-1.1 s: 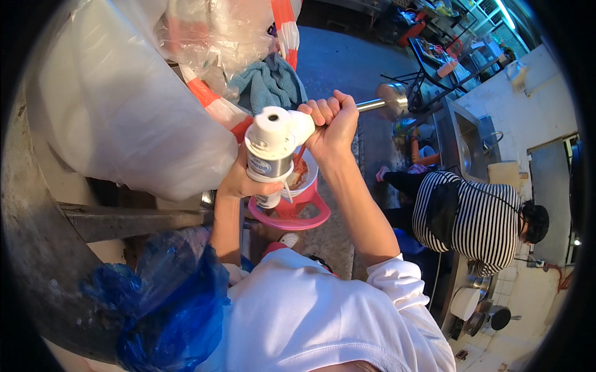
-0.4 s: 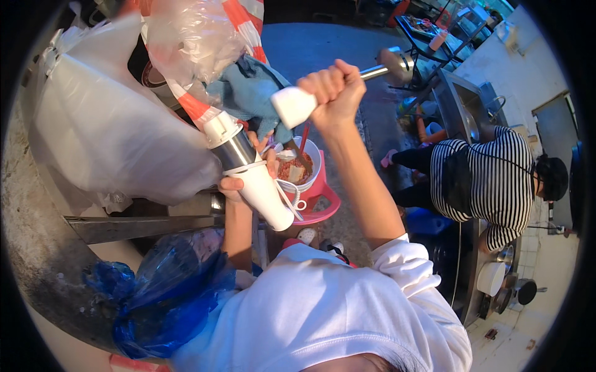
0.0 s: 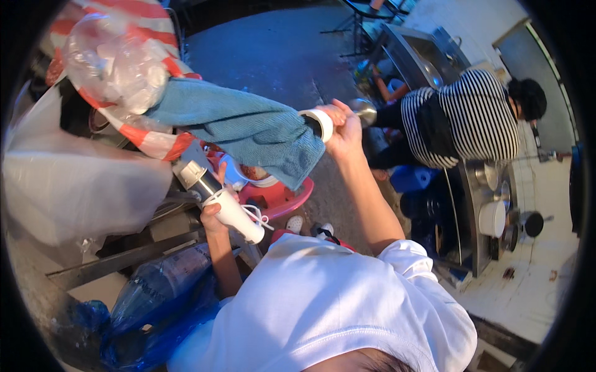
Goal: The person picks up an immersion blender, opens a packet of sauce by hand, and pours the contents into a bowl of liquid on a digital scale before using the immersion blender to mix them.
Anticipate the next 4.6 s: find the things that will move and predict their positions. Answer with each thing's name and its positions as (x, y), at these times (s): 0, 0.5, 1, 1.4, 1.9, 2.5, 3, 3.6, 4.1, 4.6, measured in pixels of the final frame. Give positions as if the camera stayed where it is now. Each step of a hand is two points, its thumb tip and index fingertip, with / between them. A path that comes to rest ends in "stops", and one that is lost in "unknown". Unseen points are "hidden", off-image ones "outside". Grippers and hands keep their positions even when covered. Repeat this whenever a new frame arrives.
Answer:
white and steel immersion blender motor body: (220, 201) (271, 189) (406, 199) (465, 209) (489, 195) (486, 190) (494, 193) (502, 198) (507, 197) (511, 197)
steel blender shaft with white collar: (337, 119) (401, 186) (434, 277) (480, 270) (492, 233) (496, 219) (498, 225) (500, 234) (504, 233) (505, 231)
left hand: (217, 206)/(218, 169) (269, 195)/(274, 162) (405, 212)/(409, 194) (464, 219)/(464, 210) (489, 203)/(490, 194) (485, 197)/(488, 190) (492, 201)/(495, 196) (499, 207)/(503, 202) (504, 201)/(508, 203) (508, 202)/(511, 201)
right hand: (339, 101)/(347, 120) (408, 166)/(407, 179) (441, 272)/(438, 265) (481, 265)/(479, 264) (493, 228)/(491, 229) (491, 217)/(495, 210) (492, 220)/(498, 212) (493, 224)/(504, 219) (498, 221)/(507, 217) (500, 220)/(509, 218)

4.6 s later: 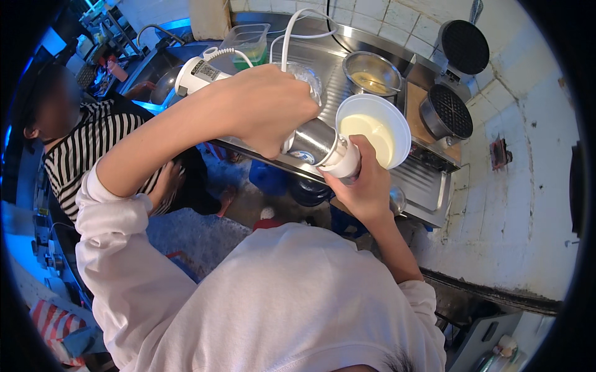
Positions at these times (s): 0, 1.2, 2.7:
white and steel immersion blender motor body: (265, 113) (283, 99) (225, 95)
steel blender shaft with white collar: (368, 179) (365, 185) (296, 167)
left hand: (267, 137)/(287, 113) (287, 120)/(318, 113) (241, 111)/(262, 105)
right hand: (325, 173)/(350, 137) (325, 168)/(355, 136) (253, 156)/(265, 122)

